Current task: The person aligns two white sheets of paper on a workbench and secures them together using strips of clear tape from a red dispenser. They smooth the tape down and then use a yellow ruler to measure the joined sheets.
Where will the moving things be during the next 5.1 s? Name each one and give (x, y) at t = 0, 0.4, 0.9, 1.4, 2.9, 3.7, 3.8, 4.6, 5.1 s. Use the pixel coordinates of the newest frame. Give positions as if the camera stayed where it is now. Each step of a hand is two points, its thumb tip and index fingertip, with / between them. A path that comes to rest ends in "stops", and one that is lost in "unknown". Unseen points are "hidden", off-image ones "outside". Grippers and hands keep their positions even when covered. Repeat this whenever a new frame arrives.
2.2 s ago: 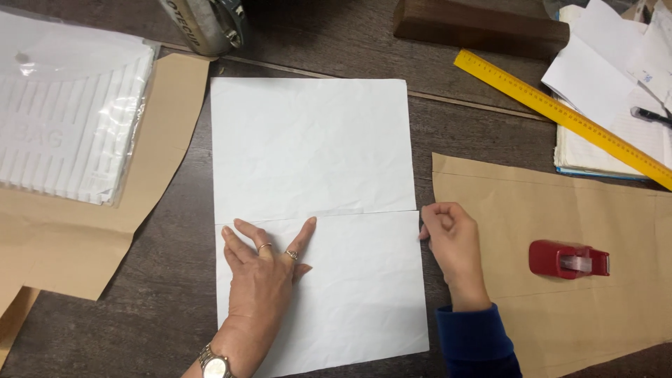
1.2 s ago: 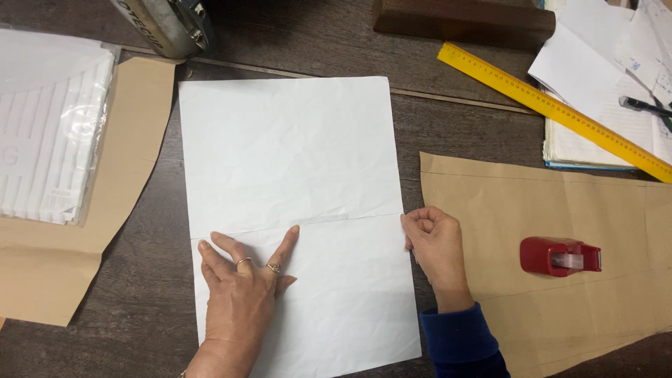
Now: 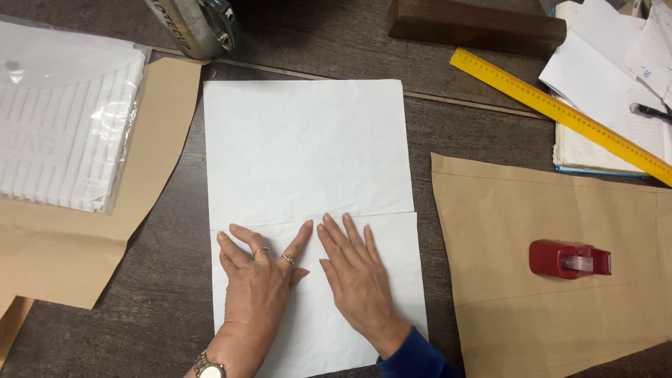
left hand: (306, 270)/(312, 223) (306, 270)/(312, 225) (305, 269)/(311, 223) (304, 268)/(283, 219) (328, 269)/(319, 223) (332, 270)/(324, 223) (332, 269)/(324, 222) (327, 278)/(322, 228) (320, 277)/(320, 229)
right hand: (323, 261)/(319, 226) (363, 247)/(367, 211) (327, 254)/(328, 215) (326, 253)/(325, 217) (326, 253)/(324, 217) (364, 241)/(382, 203) (371, 240)/(390, 202) (522, 265)/(529, 237) (555, 280)/(563, 240)

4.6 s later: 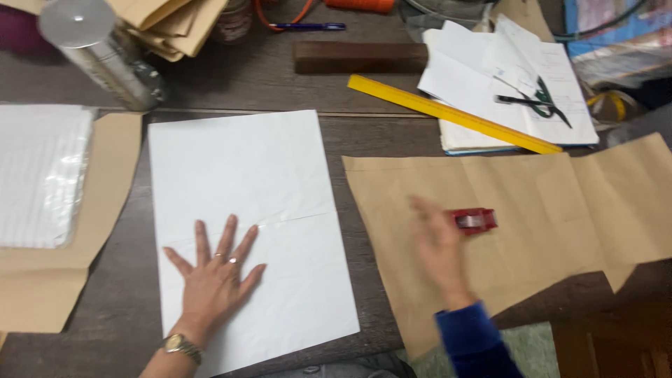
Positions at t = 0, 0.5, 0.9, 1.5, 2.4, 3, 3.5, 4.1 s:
red tape dispenser: (469, 220) (464, 221) (411, 233) (399, 234) (403, 235) (403, 237) (398, 233) (398, 233)
strip of clear tape: hidden hidden hidden hidden (442, 238) (459, 227) (406, 246) (344, 255)
left hand: (264, 265)/(254, 225) (261, 267)/(254, 228) (260, 269)/(253, 228) (381, 263)/(390, 213) (403, 255)/(408, 220) (402, 256)/(407, 222) (400, 245)/(388, 221) (331, 257)/(328, 264)
right hand: (412, 224)/(412, 202) (460, 238)/(459, 205) (404, 255)/(408, 216) (438, 223)/(431, 214) (450, 241)/(457, 242) (466, 225)/(467, 224) (417, 243)/(420, 251) (362, 259)/(357, 255)

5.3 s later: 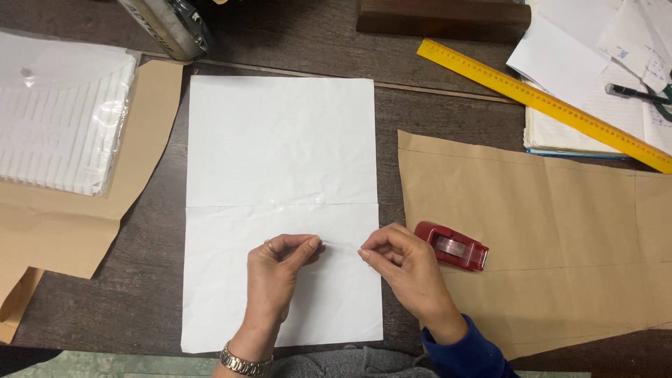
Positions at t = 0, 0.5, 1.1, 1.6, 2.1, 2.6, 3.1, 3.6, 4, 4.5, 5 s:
strip of clear tape: (340, 246) (341, 244) (342, 248) (344, 241) (351, 218) (352, 200) stops
left hand: (318, 241)/(319, 240) (317, 242)/(317, 240) (318, 242)/(306, 245) (322, 239)/(318, 237) (335, 218)/(327, 215) (328, 203)/(319, 187) (324, 207)/(317, 195) (325, 208)/(318, 197) stops
right hand: (361, 253)/(362, 254) (363, 249)/(366, 247) (360, 253)/(361, 251) (363, 246)/(368, 240) (371, 225)/(374, 220) (376, 203)/(384, 185) (372, 204)/(381, 189) (373, 204)/(382, 192) stops

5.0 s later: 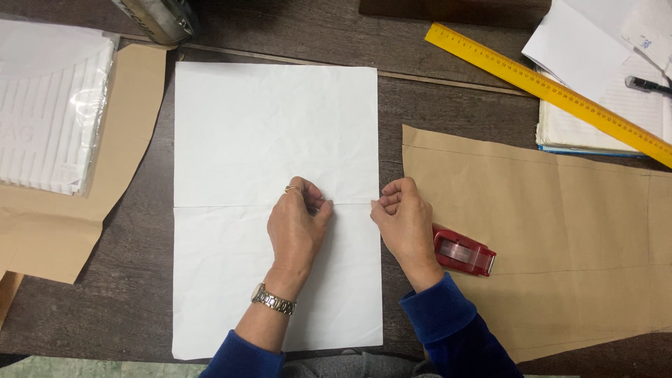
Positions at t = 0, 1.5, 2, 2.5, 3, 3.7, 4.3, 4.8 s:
left hand: (327, 208)/(320, 200) (324, 209)/(321, 205) (334, 216)/(336, 213) (354, 243)/(354, 202) (343, 242)/(325, 203) (411, 268)/(408, 209) (445, 279)/(457, 235) (446, 276)/(458, 238)
right hand: (378, 204)/(387, 194) (377, 205)/(385, 197) (374, 204)/(384, 200) (374, 202)/(384, 201) (374, 202)/(383, 202) (490, 230)/(485, 232) (474, 257)/(476, 262) (491, 269)/(500, 270)

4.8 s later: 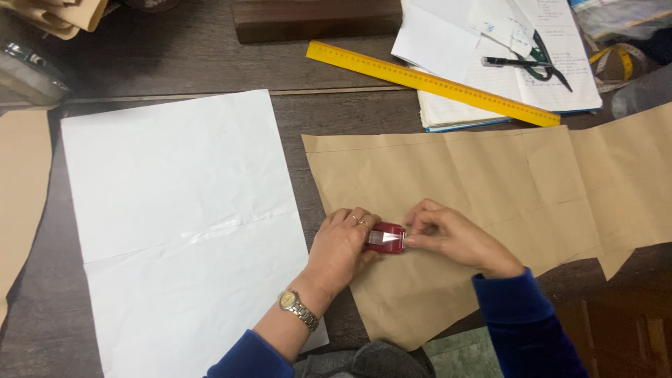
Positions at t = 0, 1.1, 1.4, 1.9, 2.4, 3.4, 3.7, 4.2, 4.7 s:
strip of clear tape: hidden (408, 256) (347, 309) outside outside (88, 361) (134, 320) (138, 306) (136, 304)
left hand: (374, 260)/(376, 223) (351, 243)/(377, 240) (299, 254)/(346, 271) (199, 331)/(238, 349) (112, 371)/outside (104, 360)/(108, 362) (111, 326)/(108, 326) (103, 316)/(101, 321) (101, 312)/(95, 318)
right hand: (407, 243)/(415, 242) (417, 255)/(424, 265) (359, 299)/(376, 312) outside/(289, 373) outside (78, 375)/(133, 366) (152, 317)/(166, 317) (164, 300)/(169, 295) (162, 297)/(171, 276)

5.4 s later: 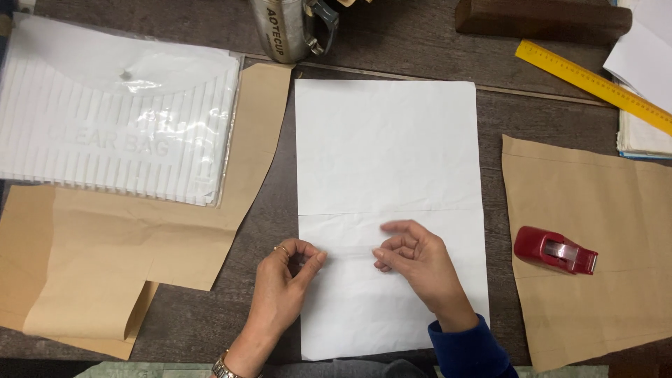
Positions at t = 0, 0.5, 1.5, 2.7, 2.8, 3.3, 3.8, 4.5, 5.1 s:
strip of clear tape: (350, 253) (349, 243) (355, 247) (349, 216) stops
left hand: (324, 255)/(320, 262) (322, 246)/(319, 252) (328, 251)/(325, 258) (322, 222)/(318, 229) (322, 222)/(318, 229) stops
right hand: (375, 251)/(379, 234) (375, 242)/(375, 240) (384, 241)/(394, 222) (376, 217)/(389, 207) stops

